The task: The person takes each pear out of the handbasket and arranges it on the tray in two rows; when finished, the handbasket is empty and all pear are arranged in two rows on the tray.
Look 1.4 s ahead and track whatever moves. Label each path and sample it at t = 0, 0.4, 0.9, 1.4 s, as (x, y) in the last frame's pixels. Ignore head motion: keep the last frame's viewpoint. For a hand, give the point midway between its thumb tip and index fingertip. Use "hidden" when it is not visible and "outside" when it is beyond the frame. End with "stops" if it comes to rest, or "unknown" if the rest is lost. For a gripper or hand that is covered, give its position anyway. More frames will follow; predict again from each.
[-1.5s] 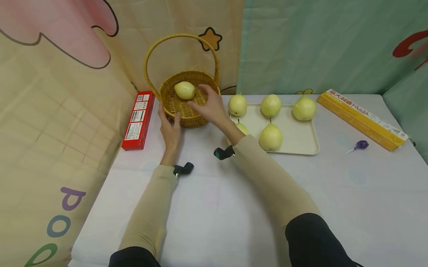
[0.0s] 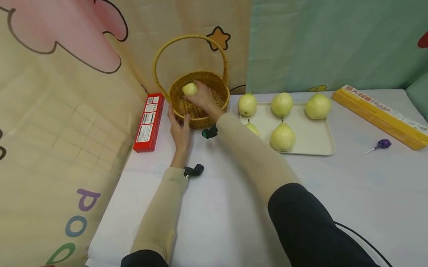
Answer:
pale yellow-green pear: (191, 90) (185, 96) (183, 102) (189, 97)
right hand: (187, 87) (183, 93) (179, 98) (185, 92)

